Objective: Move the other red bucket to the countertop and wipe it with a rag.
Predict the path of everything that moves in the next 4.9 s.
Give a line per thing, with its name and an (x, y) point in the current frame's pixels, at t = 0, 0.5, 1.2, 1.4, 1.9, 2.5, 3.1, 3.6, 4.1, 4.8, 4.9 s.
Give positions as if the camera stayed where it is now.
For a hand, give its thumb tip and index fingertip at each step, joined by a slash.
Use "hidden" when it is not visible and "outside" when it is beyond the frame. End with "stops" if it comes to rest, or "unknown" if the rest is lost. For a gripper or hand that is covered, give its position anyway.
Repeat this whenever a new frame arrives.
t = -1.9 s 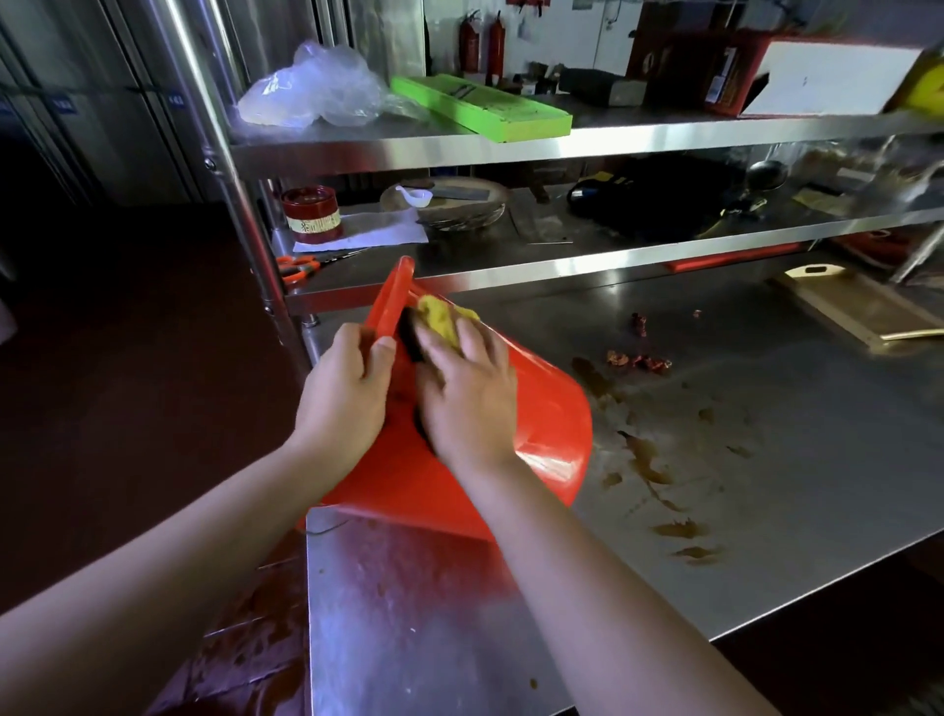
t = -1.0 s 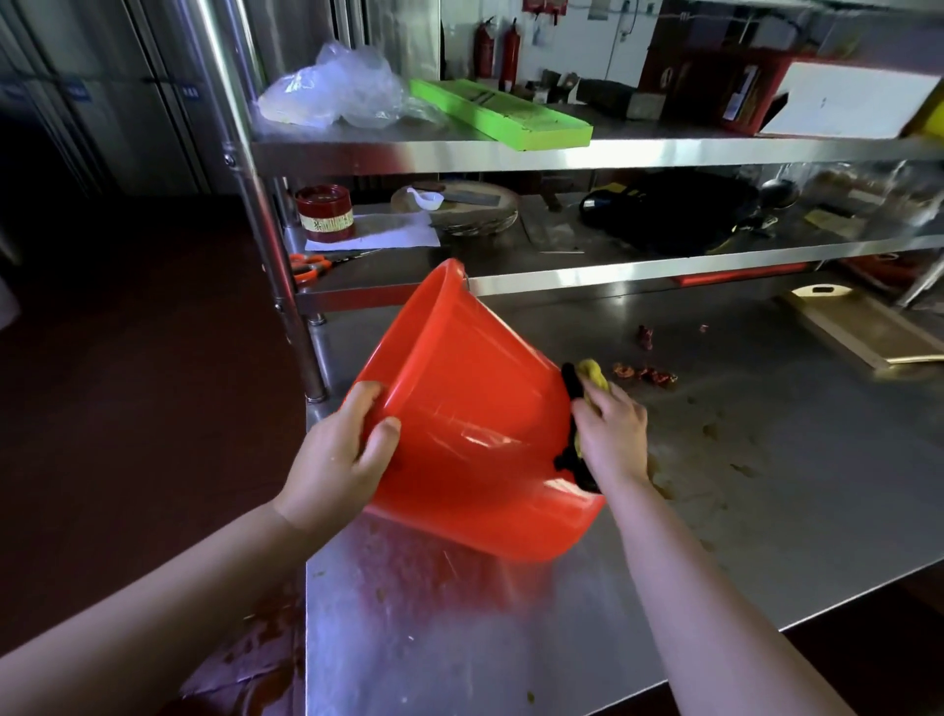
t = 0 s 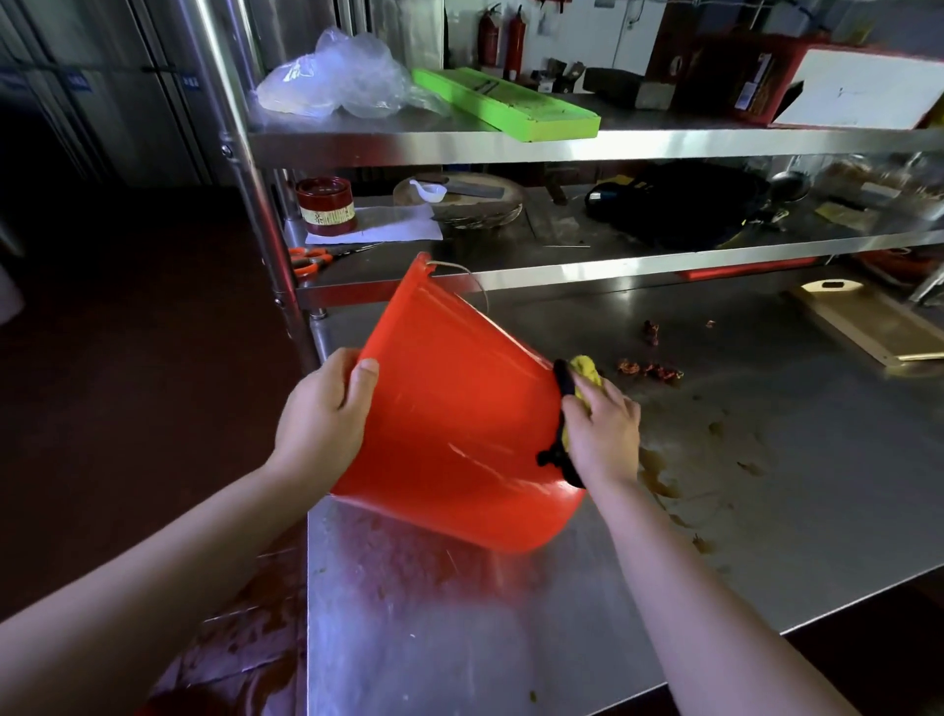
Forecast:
red plastic bucket: (450, 418) (470, 413) (448, 436) (462, 451) (491, 454) (466, 443) (458, 434) (448, 421) (403, 413) (393, 416) (393, 416)
yellow rag with black trim: (575, 402) (510, 343) (514, 375) (484, 341) (562, 354) (560, 396) (572, 388) (583, 465) (619, 496) (579, 569) (578, 579)
left hand: (371, 350)/(372, 388) (399, 391)/(404, 401) (455, 286)/(431, 299) (460, 283)/(449, 286) (487, 313)/(482, 307) (438, 330)/(447, 303) (423, 333)/(418, 299) (449, 306)/(443, 303) (438, 407)/(434, 331) (549, 593)/(524, 538) (550, 566)/(538, 567)
right hand: (573, 398)/(573, 370) (505, 346)/(506, 310) (511, 380)/(505, 343) (472, 353)/(466, 313) (558, 346)/(563, 313) (551, 399)/(552, 361) (572, 378)/(564, 351) (570, 492)/(564, 454) (615, 509)/(616, 472) (557, 597)/(588, 579) (547, 619)/(600, 595)

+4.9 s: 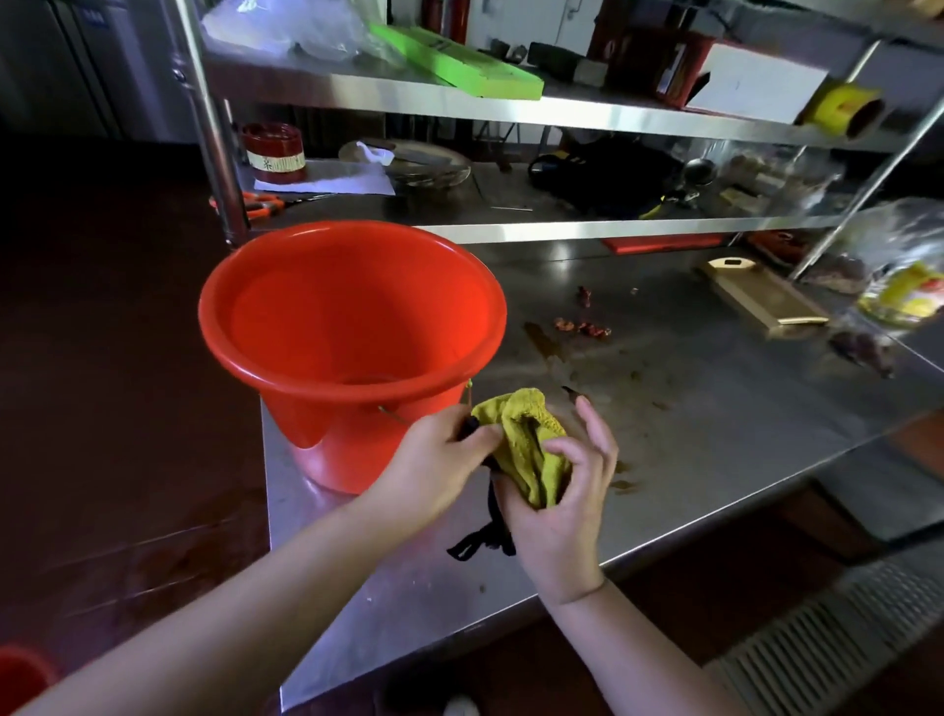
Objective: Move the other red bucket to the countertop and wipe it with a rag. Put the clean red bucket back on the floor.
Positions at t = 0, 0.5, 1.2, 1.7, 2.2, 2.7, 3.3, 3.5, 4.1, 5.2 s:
red plastic bucket: (354, 347) (354, 347) (354, 347) (329, 341) outside (57, 519) (177, 522) (191, 519) (220, 481) (219, 481)
yellow rag with black trim: (522, 446) (546, 472) (537, 519) (537, 519) (537, 519) hidden hidden hidden hidden hidden
red plastic bucket: (22, 676) (22, 676) (22, 676) (22, 676) (22, 676) (22, 676) (22, 676) (22, 676) (22, 676) outside
left hand: (501, 427)/(490, 440) (494, 457)/(503, 466) (419, 446)/(401, 441) (236, 405)/(235, 422) outside outside (120, 584)/(106, 574) (143, 578)/(130, 575) (179, 532)/(165, 531) outside
right hand: (499, 470)/(540, 444) (598, 462)/(618, 432) (549, 382)/(540, 373) (396, 339)/(413, 342) outside/(21, 475) (101, 531)/(106, 521) (204, 548)/(206, 536) (217, 544)/(222, 537) (224, 533)/(224, 523) outside

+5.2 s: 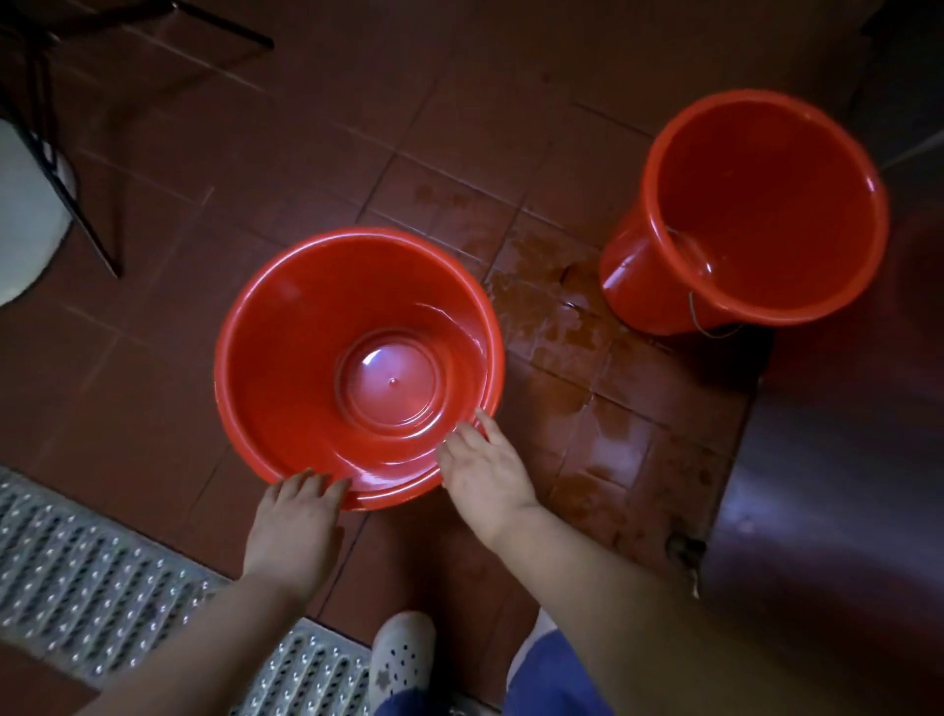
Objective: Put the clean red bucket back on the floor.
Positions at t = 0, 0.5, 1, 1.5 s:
red plastic bucket: (360, 369) (555, 413) (647, 435) (684, 455)
left hand: (319, 575)/(337, 507) (490, 544)/(489, 543) (578, 549)/(568, 550) (577, 540)/(601, 508)
right hand: (456, 497)/(452, 474) (601, 604)/(611, 565) (671, 634)/(687, 590) (794, 662)/(764, 622)

